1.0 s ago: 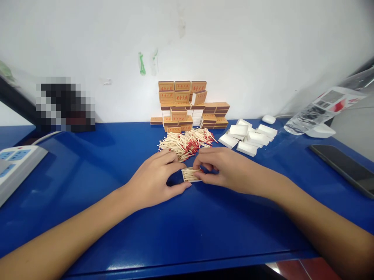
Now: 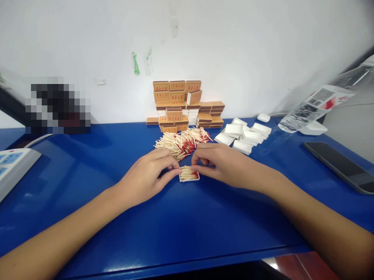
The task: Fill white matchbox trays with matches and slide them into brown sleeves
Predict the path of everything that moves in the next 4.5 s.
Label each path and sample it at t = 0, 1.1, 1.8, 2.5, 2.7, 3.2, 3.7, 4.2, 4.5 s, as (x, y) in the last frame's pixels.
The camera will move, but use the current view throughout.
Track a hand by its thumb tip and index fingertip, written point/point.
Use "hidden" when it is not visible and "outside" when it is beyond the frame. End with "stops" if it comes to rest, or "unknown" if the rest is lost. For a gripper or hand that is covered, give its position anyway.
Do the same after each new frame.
red-tipped match: (186, 167) (189, 161) (200, 146) hidden hidden hidden hidden hidden hidden
red-tipped match: hidden hidden hidden (194, 165) (198, 155) hidden hidden hidden hidden
left hand: (181, 171)/(178, 172) (184, 173)/(185, 175) (184, 175)/(190, 171) (185, 176)/(188, 173) (186, 180)/(193, 176) (186, 179)/(187, 180) (186, 180)/(190, 173) (186, 179)/(192, 170) (184, 177)/(190, 167)
right hand: (193, 169)/(198, 171) (197, 162)/(201, 165) (206, 149)/(208, 152) (204, 167)/(208, 169) (210, 153)/(210, 156) (196, 183)/(197, 173) (197, 180)/(197, 172) (195, 174)/(198, 164) (220, 127)/(223, 128)

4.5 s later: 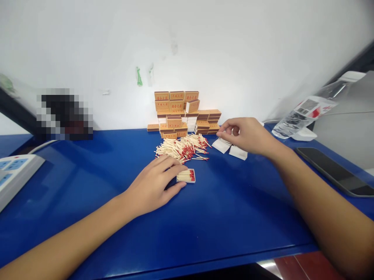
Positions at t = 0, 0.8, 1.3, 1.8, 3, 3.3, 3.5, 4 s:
white matchbox tray full of matches: (186, 176) (187, 176) (187, 175) (198, 156) (197, 151) (196, 150) (197, 150) (189, 145)
brown matchbox sleeve: (203, 124) (203, 127) (178, 156) (178, 158) (177, 153) (176, 151) (179, 154) (177, 148)
left hand: (184, 182)/(190, 172) (184, 173)/(180, 148) (177, 167)/(177, 150) (176, 168)/(174, 151) (175, 162)/(172, 146) (175, 161)/(171, 144) (176, 162)/(173, 147) (173, 158)/(170, 143)
right hand: (217, 134)/(220, 136) (204, 123)/(214, 134) (195, 185)/(193, 169) (208, 162)/(203, 153) (203, 158)/(198, 148) (202, 156)/(198, 147) (201, 157)/(195, 145) (191, 158)/(188, 142)

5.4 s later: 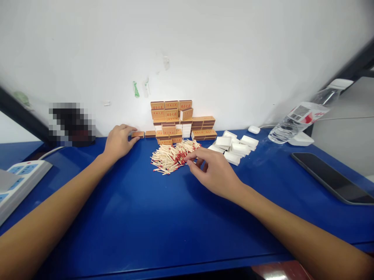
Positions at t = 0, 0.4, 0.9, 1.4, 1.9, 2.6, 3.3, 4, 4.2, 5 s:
brown matchbox: (150, 134) (151, 134) (147, 130) (148, 136) (149, 135) (184, 174) (170, 173) (172, 169) (177, 163) (168, 161)
left hand: (140, 137)/(138, 132) (150, 136)/(149, 136) (146, 132)/(144, 132) (143, 141)/(141, 136) (146, 139)/(145, 137) (170, 183)/(178, 180) (170, 181)/(171, 167) (171, 180)/(169, 163) (171, 179)/(166, 160) (168, 171)/(168, 152)
right hand: (190, 163)/(187, 165) (191, 163)/(187, 166) (191, 163)/(187, 165) (191, 162)/(187, 165) (190, 165)/(185, 167) (177, 165)/(179, 162) (179, 165)/(181, 162) (175, 170)/(181, 177) (179, 164)/(182, 156) (170, 186)/(168, 161)

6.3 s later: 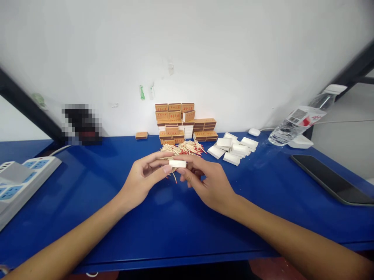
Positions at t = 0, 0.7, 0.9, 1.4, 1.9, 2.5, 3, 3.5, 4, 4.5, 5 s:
brown matchbox: (178, 163) (152, 139) (152, 136) (154, 134) stops
white matchbox tray: (216, 152) (216, 152) (216, 152) (216, 152) (216, 152) (216, 152) (216, 152) (216, 152) (210, 146) (175, 196) (178, 191)
left hand: (173, 164)/(174, 154) (157, 133)/(147, 134) (152, 137)/(146, 136) (152, 136)/(151, 133) (148, 138)/(140, 132) (151, 136)/(141, 131) (154, 150)/(146, 149) (156, 166)/(152, 163) (160, 171)/(159, 168) (173, 209)/(169, 189) (172, 202)/(170, 192)
right hand: (180, 170)/(170, 157) (183, 166)/(179, 162) (185, 166)/(180, 165) (187, 166)/(181, 168) (187, 167)/(181, 168) (187, 167)/(182, 169) (186, 168)/(183, 171) (212, 132)/(209, 131) (215, 151)/(216, 155) (188, 184)/(187, 186) (195, 178)/(197, 182)

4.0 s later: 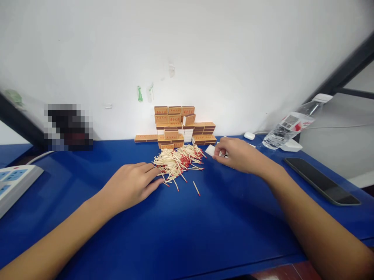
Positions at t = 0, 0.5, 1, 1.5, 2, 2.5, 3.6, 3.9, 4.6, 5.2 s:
white matchbox tray: (212, 151) (180, 206) (182, 201) (183, 197) (184, 198) (184, 199) (186, 202) stops
red-tipped match: (196, 188) (195, 186) (196, 189) (185, 192) (186, 203) (186, 203) hidden hidden hidden hidden
red-tipped match: hidden hidden hidden hidden (196, 169) (196, 170) (190, 191) (188, 198) (185, 196) (185, 195)
left hand: (162, 180)/(160, 176) (179, 222)/(172, 199) (176, 214)/(174, 202) (176, 206)/(173, 197) (178, 208)/(175, 197) (184, 223)/(174, 204) (188, 217)/(180, 195) (181, 209)/(180, 197) stops
right hand: (217, 156)/(218, 160) (194, 193)/(192, 195) (199, 186)/(202, 190) (191, 192)/(193, 194) (202, 164)/(204, 165) (201, 170)/(204, 173) (198, 195)/(194, 198) (193, 191)/(189, 194) (192, 195)/(192, 198) (187, 197)/(189, 195)

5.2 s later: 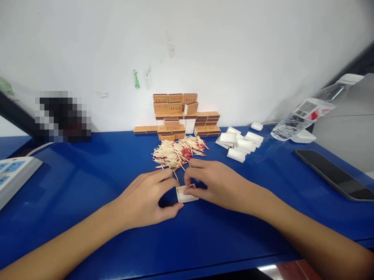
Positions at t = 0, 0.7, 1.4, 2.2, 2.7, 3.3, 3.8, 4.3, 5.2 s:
white matchbox tray: (187, 194) (187, 191) (186, 189) (185, 189) (185, 189) (186, 196) (187, 196) (188, 202) (185, 199)
small bunch of matches: hidden (194, 150) (187, 181) (185, 186) (184, 193) stops
left hand: (178, 201)/(178, 191) (178, 200)/(180, 188) (177, 197)/(178, 186) (177, 196)/(179, 186) (177, 197)/(178, 185) (179, 206)/(178, 194) (177, 206)/(177, 193) (180, 212)/(179, 200) (176, 209)/(176, 198)
right hand: (186, 189)/(189, 187) (199, 154)/(200, 154) (196, 176)/(198, 177) (194, 186)/(195, 186) (190, 178)/(194, 179) (192, 159)/(196, 163) (192, 168)/(193, 171) (183, 172)/(188, 176) (184, 175)/(185, 178)

